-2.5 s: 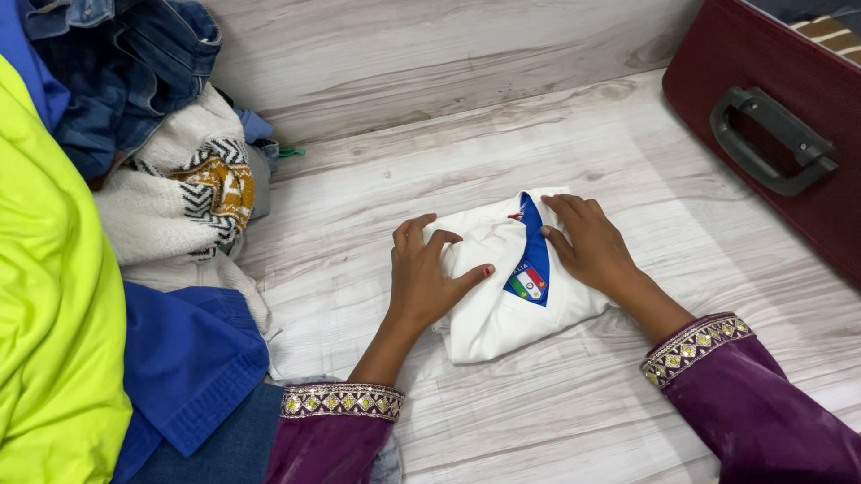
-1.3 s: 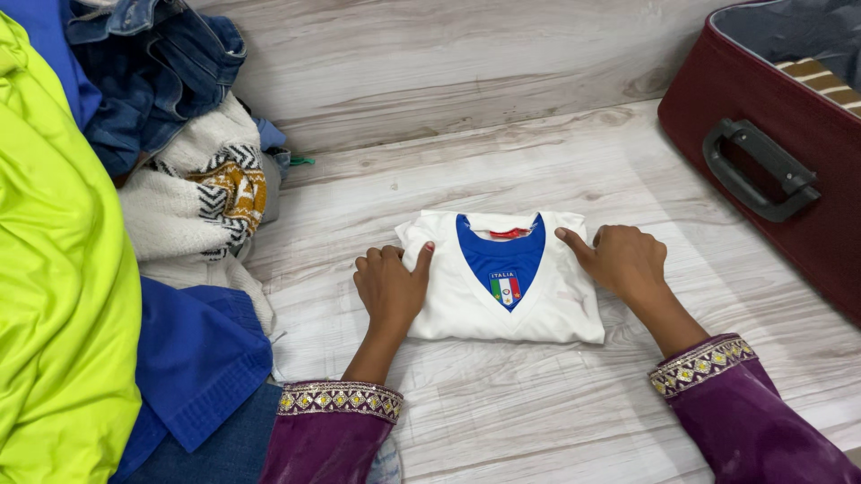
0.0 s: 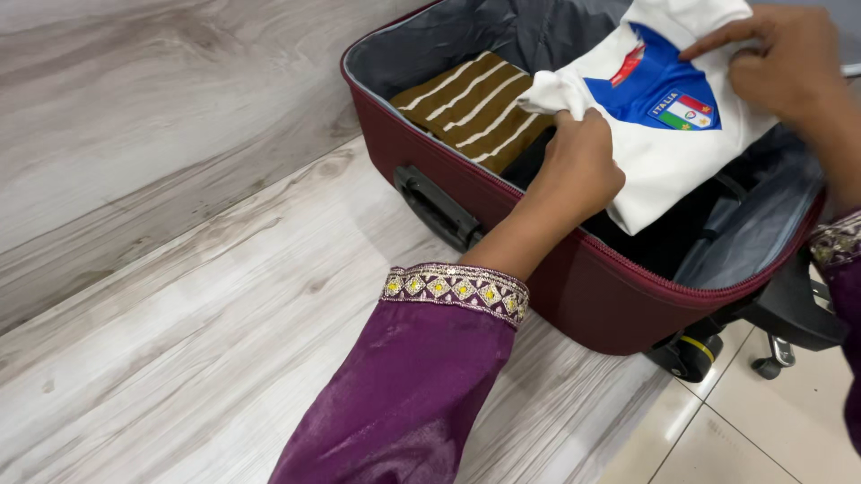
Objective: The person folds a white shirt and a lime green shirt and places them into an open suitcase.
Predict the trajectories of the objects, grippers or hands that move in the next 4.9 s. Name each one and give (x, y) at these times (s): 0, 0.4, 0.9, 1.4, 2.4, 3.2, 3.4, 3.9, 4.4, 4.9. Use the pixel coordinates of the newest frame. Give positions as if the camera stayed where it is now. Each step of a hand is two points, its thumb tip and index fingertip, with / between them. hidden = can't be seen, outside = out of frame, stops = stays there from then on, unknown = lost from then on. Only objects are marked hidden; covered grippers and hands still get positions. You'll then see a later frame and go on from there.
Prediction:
white Italia shirt with blue collar: (666, 114) (704, 186) (686, 196) (726, 158) hidden hidden hidden hidden hidden hidden
lime green shirt: outside outside outside outside outside outside outside (257, 329) (293, 380) (305, 389)
left hand: (609, 164)/(599, 133) (658, 219)/(629, 212) (646, 231)/(641, 215) (615, 269)/(641, 238) outside outside (19, 444)/(2, 445) (267, 425)/(226, 379) (346, 477)/(339, 458) (262, 377)/(223, 362)
right hand: (739, 71)/(695, 53) (771, 132)/(726, 121) (723, 222)/(687, 170) (663, 205)/(648, 185) outside outside (80, 363)/(71, 348) (330, 265)/(346, 226) (314, 312)/(318, 309) (317, 315)/(322, 273)

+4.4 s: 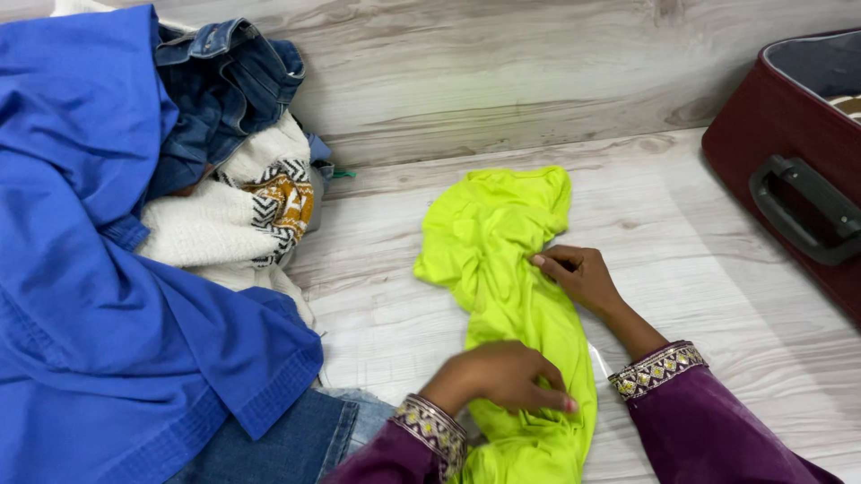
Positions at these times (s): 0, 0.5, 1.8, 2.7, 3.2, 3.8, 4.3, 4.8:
lime green shirt: (518, 302) (510, 318) (535, 267) (523, 256) (520, 263) (521, 318) (521, 355) (504, 307)
left hand: (561, 391)/(543, 379) (479, 294)/(451, 272) (492, 315)/(486, 283) (429, 297)/(445, 287) (443, 284)/(448, 277) (486, 328)/(492, 276) (438, 288)/(438, 267) (419, 255)/(411, 215)
right hand: (539, 259)/(535, 260) (528, 265)/(542, 233) (630, 223)/(653, 224) (584, 255)/(564, 237) (583, 271)/(583, 253) (583, 273)/(583, 240) (608, 245)/(611, 236) (606, 232)/(621, 193)

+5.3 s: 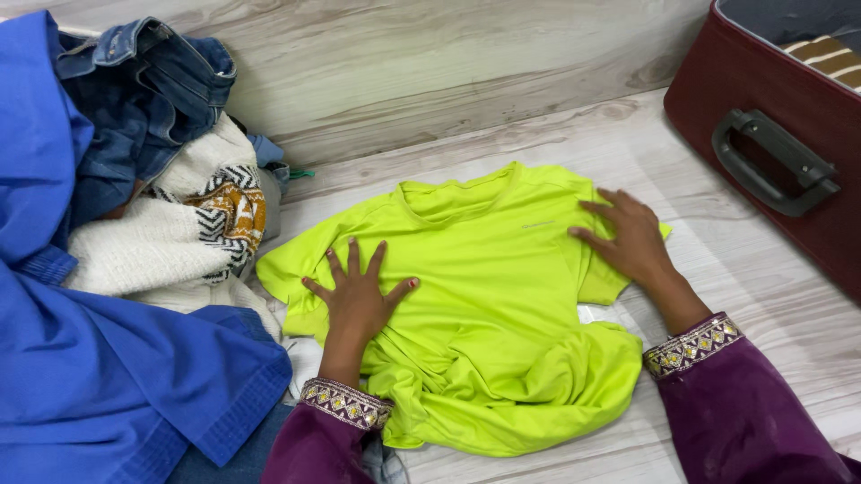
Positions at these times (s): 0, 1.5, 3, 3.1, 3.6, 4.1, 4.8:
lime green shirt: (478, 302) (478, 152) (467, 242) (465, 243) (464, 244) (467, 245) (488, 308)
two-tone blue denim jeans: (253, 453) (253, 453) (253, 453) (253, 453) (253, 453) (226, 461) outside
left hand: (410, 274)/(376, 240) (401, 89)/(406, 84) (320, 215)/(284, 183) (305, 219)/(275, 188) (370, 402)/(350, 323) outside (299, 476)/(329, 471)
right hand: (574, 229)/(586, 198) (415, 106)/outside (602, 233)/(603, 208) (606, 228)/(608, 209) (605, 274)/(595, 241) (609, 278)/(603, 254) (743, 360)/(726, 350)

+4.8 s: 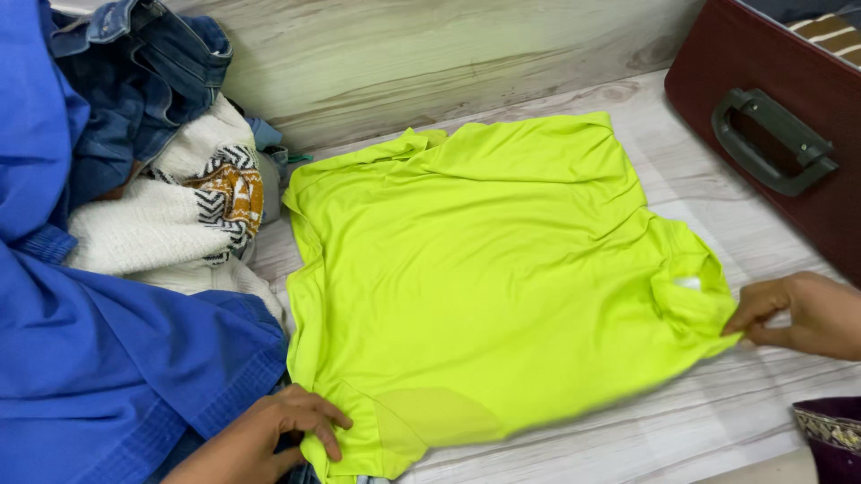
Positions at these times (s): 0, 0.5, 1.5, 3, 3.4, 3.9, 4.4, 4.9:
lime green shirt: (484, 289) (488, 284) (496, 293) (510, 263) (501, 284) (497, 267) (485, 229) (483, 232)
left hand: (298, 454)/(328, 449) (394, 261)/(385, 224) (388, 274)/(366, 229) (356, 148)/(318, 107) (417, 282)/(399, 236) (382, 339)/(371, 273) (288, 290)/(284, 266) (299, 371)/(331, 304)
right hand: (737, 339)/(721, 330) (602, 206)/(642, 186) (681, 180)/(684, 155) (683, 84)/(703, 49) (613, 221)/(619, 177) (671, 261)/(664, 219) (713, 184)/(710, 166) (674, 262)/(675, 241)

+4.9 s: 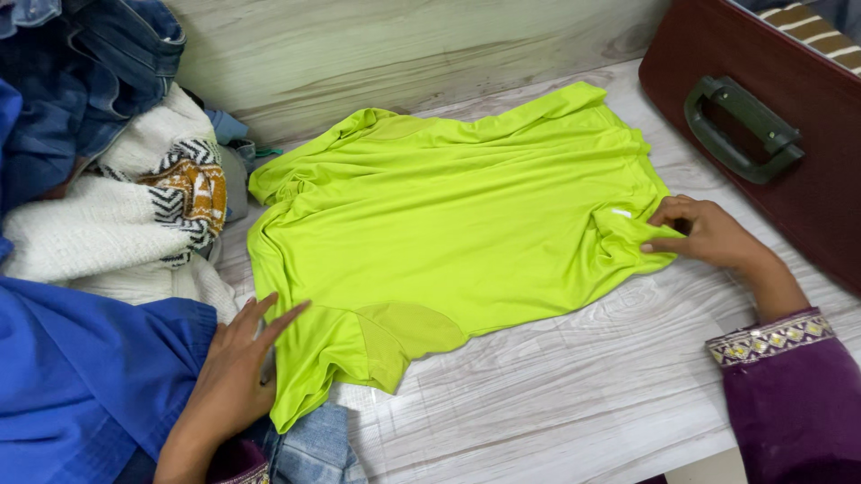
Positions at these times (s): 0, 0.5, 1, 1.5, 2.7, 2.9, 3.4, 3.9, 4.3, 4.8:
lime green shirt: (457, 226) (457, 224) (462, 235) (472, 237) (471, 245) (465, 244) (480, 232) (472, 218) (476, 229) (489, 234)
left hand: (271, 375)/(301, 305) (272, 393)/(304, 358) (267, 392)/(306, 374) (261, 395)/(300, 366) (270, 416)/(303, 376) (282, 445)/(301, 407) (241, 335)/(253, 329) (287, 301)/(251, 276) (289, 356)/(285, 288) (259, 323)/(246, 329)
right hand: (648, 250)/(649, 229) (731, 284)/(721, 229) (716, 286)/(698, 276) (719, 266)/(708, 261) (716, 326)/(687, 275) (724, 314)/(711, 276) (751, 223)/(738, 222) (689, 232)/(684, 189) (700, 232)/(690, 188) (726, 241)/(704, 216)

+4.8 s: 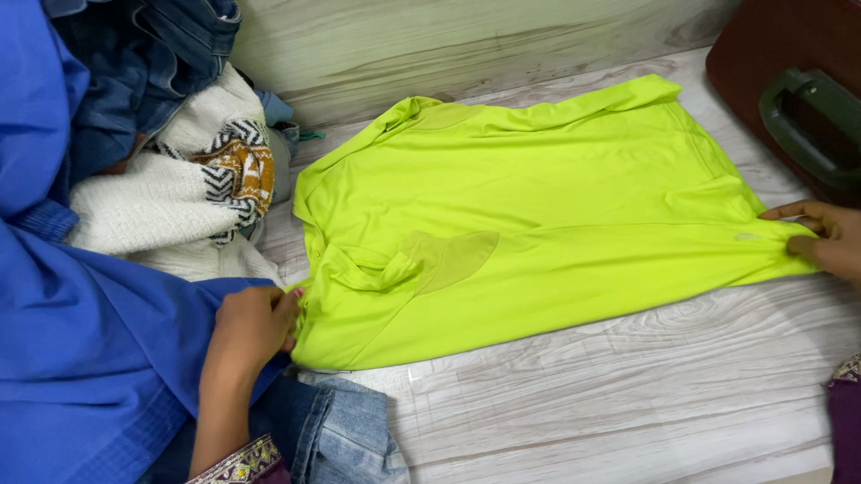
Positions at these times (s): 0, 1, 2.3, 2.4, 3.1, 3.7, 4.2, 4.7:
lime green shirt: (531, 226) (529, 228) (533, 224) (531, 227) (539, 268) (528, 272) (526, 247) (544, 288)
left hand: (301, 299)/(287, 304) (329, 268)/(327, 242) (437, 316)/(429, 254) (434, 329)/(416, 263) (394, 227)/(392, 216) (371, 123)/(366, 126) (312, 69)/(313, 74) (330, 318)/(335, 299)
right hand: (789, 248)/(766, 220) (790, 241)/(772, 226) (664, 246)/(665, 196) (663, 252)/(665, 199) (682, 169)/(678, 151) (659, 126)/(659, 110) (699, 72)/(701, 69) (751, 222)/(740, 209)

